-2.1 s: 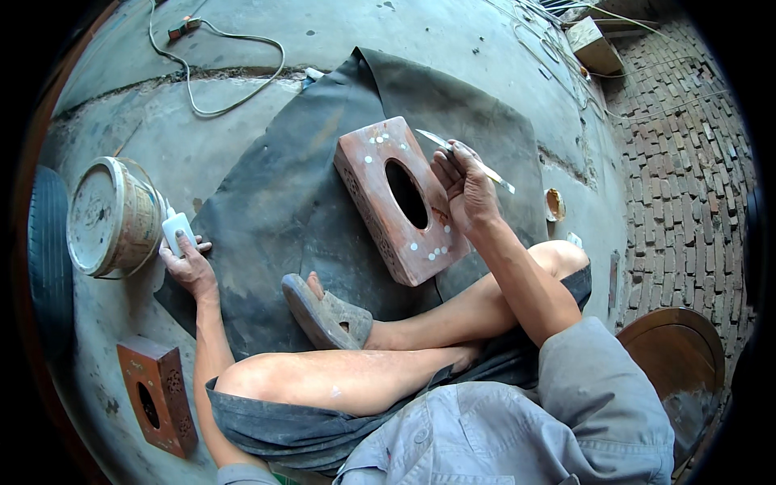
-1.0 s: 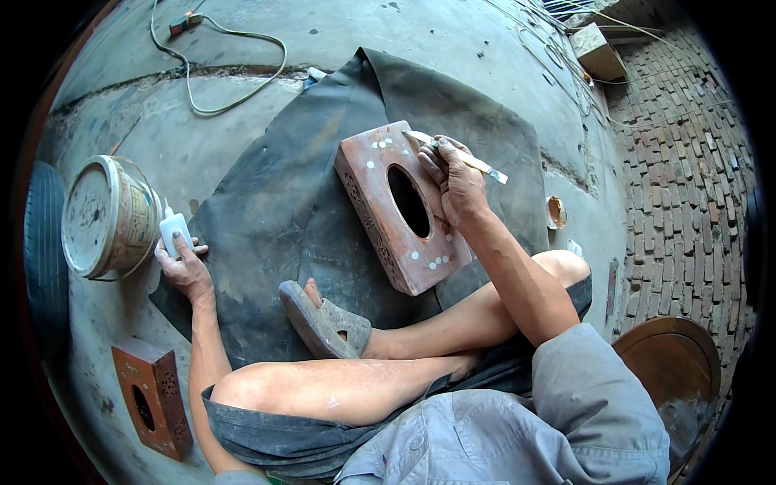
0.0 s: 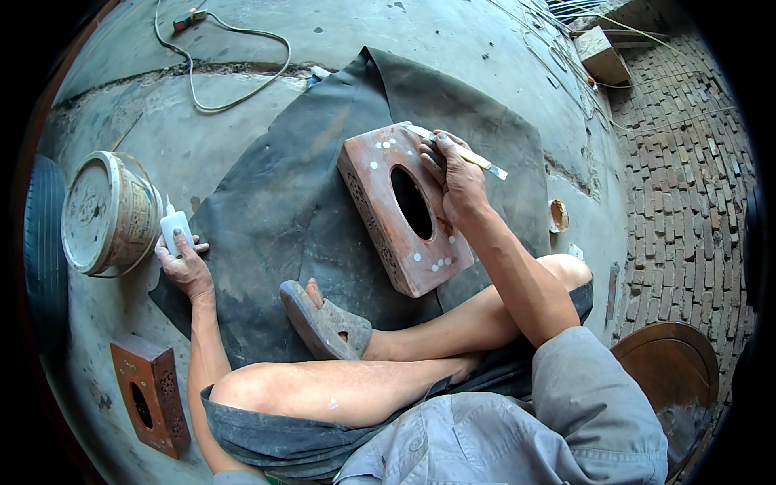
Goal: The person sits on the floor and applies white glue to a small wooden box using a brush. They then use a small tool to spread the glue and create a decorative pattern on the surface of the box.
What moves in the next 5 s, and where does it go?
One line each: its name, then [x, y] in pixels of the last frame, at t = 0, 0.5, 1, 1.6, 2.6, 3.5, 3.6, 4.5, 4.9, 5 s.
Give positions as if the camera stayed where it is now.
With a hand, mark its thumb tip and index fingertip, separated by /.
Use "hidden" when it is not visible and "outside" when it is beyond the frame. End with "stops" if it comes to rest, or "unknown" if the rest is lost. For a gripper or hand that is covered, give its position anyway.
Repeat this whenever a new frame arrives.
yellow-handled metal blade tool: [460, 152] [460, 155] [460, 152] [458, 146] [443, 135] [441, 136] [408, 134] [231, 169] [229, 171] [236, 164]
right hand: [443, 138]/[440, 135] [446, 141]/[442, 138] [443, 138]/[439, 135] [444, 135]/[439, 132] [431, 129]/[424, 127] [420, 128]/[412, 124] [377, 132]/[370, 126] [218, 163]/[212, 181] [218, 164]/[211, 180] [224, 159]/[218, 175]

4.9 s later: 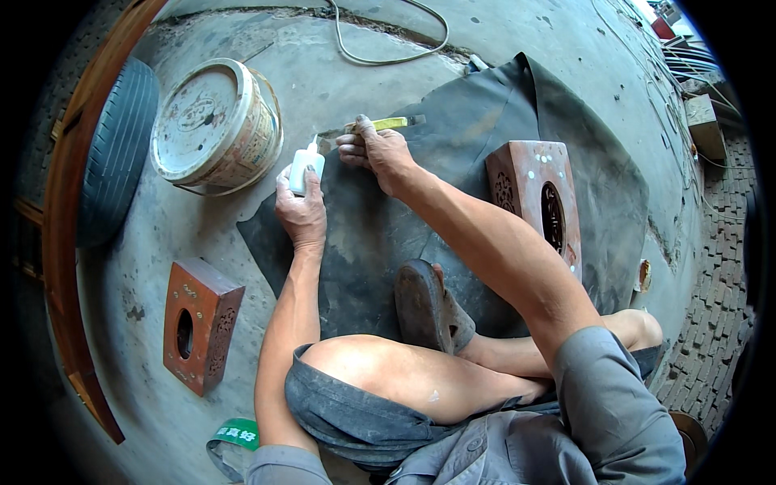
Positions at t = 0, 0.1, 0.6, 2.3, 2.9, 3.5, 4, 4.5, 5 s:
yellow-handled metal blade tool: [372, 126] [382, 123] [565, 132] [588, 173] [587, 168] [587, 183] stops
right hand: [362, 115]/[348, 129] [371, 113]/[357, 126] [586, 140]/[571, 133] [578, 162]/[569, 157] [576, 156]/[567, 151] [582, 172]/[574, 167] stops

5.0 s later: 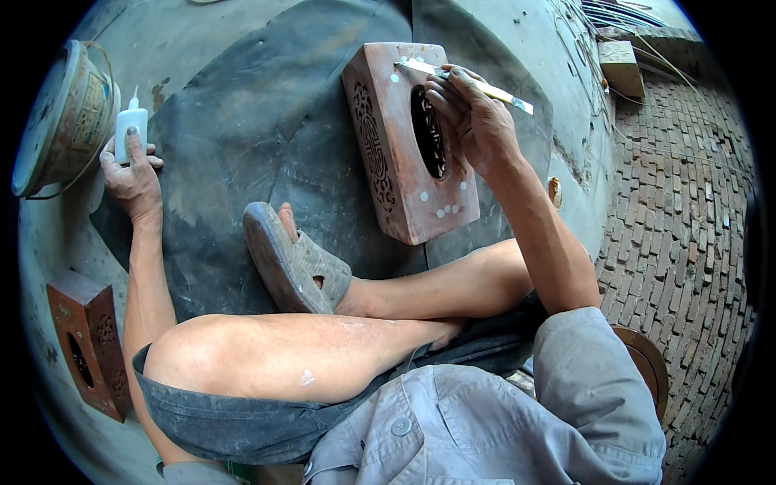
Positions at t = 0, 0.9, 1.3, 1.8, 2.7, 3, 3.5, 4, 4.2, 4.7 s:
small white glue bottle: [131, 132] [129, 133] [124, 129] [123, 137] [128, 133] [130, 135] [141, 132] [146, 129] [145, 130] [132, 137]
yellow-handled metal blade tool: [470, 84] [468, 79] [526, 101] [488, 94] [489, 86] [383, 27] [211, 59] [214, 65] [213, 66] [295, 12]
left hand: [135, 125]/[126, 134] [133, 127]/[127, 136] [129, 127]/[125, 128] [126, 139]/[115, 137] [131, 135]/[122, 134] [134, 136]/[126, 137] [142, 134]/[131, 135] [149, 128]/[136, 130] [148, 131]/[136, 131] [129, 138]/[123, 144]
right hand: [460, 73]/[449, 70] [458, 69]/[445, 66] [498, 75]/[477, 71] [484, 84]/[468, 76] [481, 68]/[468, 64] [345, 8]/[333, 17] [196, 53]/[188, 74] [198, 60]/[190, 79] [196, 61]/[188, 81] outside/[262, 9]

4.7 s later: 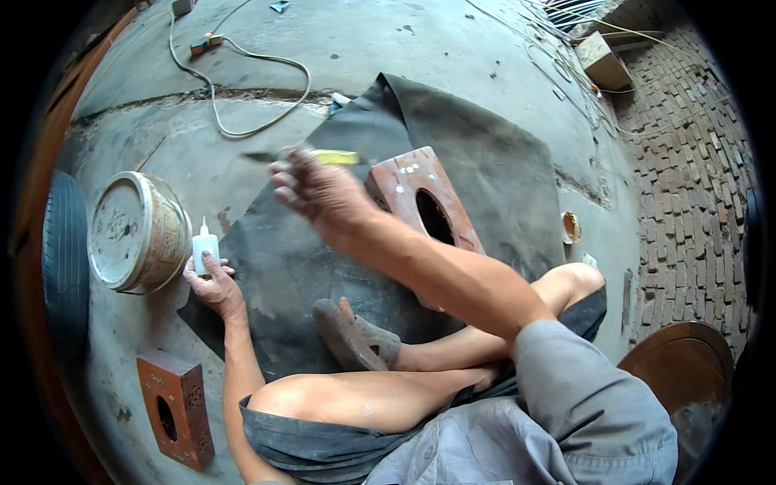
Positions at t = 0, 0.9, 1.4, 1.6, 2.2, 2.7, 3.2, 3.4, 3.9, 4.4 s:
yellow-handled metal blade tool: [313, 156] [473, 166] [469, 166] [469, 166] [470, 170] [471, 170] [457, 167] [455, 167] [456, 169] [474, 164]
right hand: [302, 146]/[288, 157] [454, 158]/[449, 155] [452, 160]/[447, 155] [450, 160]/[447, 156] [453, 164]/[449, 159] [454, 164]/[450, 158] [440, 164]/[435, 156] [436, 166]/[431, 158] [436, 167]/[433, 160] [455, 156]/[448, 150]

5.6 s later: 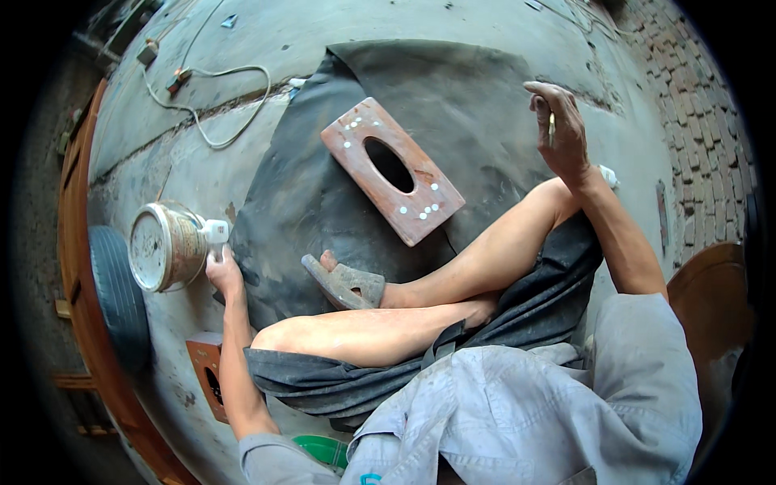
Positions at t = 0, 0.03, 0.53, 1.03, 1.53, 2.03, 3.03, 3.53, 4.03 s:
dusty wooden tissue box with white inlay dots: [392, 171] [392, 171] [386, 171] [381, 137] [377, 144] [357, 168] [385, 205] [392, 203] [397, 203]
yellow-handled metal blade tool: [552, 122] [552, 123] [513, 140] [505, 118] [490, 153] [459, 160] [470, 249] [477, 242] [469, 240]
left hand: [226, 244]/[221, 247] [229, 246]/[226, 249] [399, 264]/[401, 188] [391, 185]/[373, 153] [409, 201]/[364, 165] [409, 203]/[369, 182] [352, 178]/[345, 155] [358, 174]/[348, 151] [366, 175]/[353, 152]
right hand: [538, 102]/[529, 86] [538, 104]/[530, 86] [511, 129]/[508, 108] [510, 114]/[509, 96] [492, 178]/[484, 146] [437, 182]/[439, 148] [501, 258]/[467, 230] [507, 262]/[460, 239] [502, 262]/[449, 239]

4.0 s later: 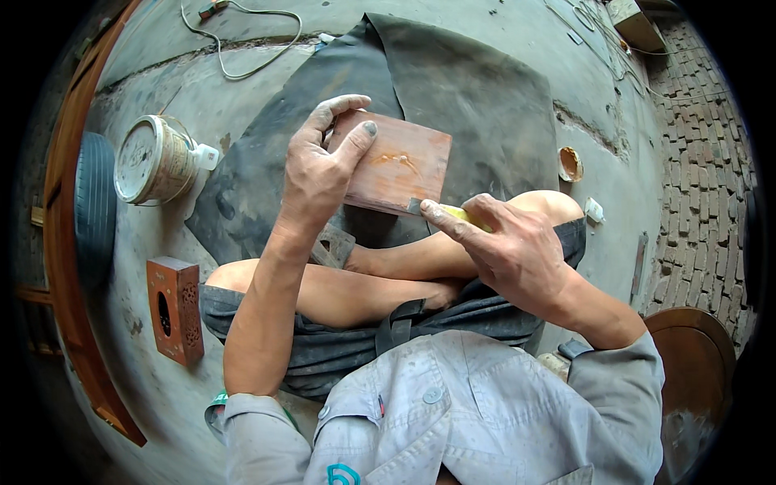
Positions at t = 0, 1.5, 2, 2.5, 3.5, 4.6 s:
yellow-handled metal blade tool: [451, 213] [469, 214] [481, 216] [467, 217] [476, 199] [449, 168]
right hand: [477, 245]/[433, 205] [482, 246]/[446, 209] [501, 241]/[462, 209] [489, 248]/[451, 209] [486, 226]/[450, 187] [474, 204]/[438, 168]

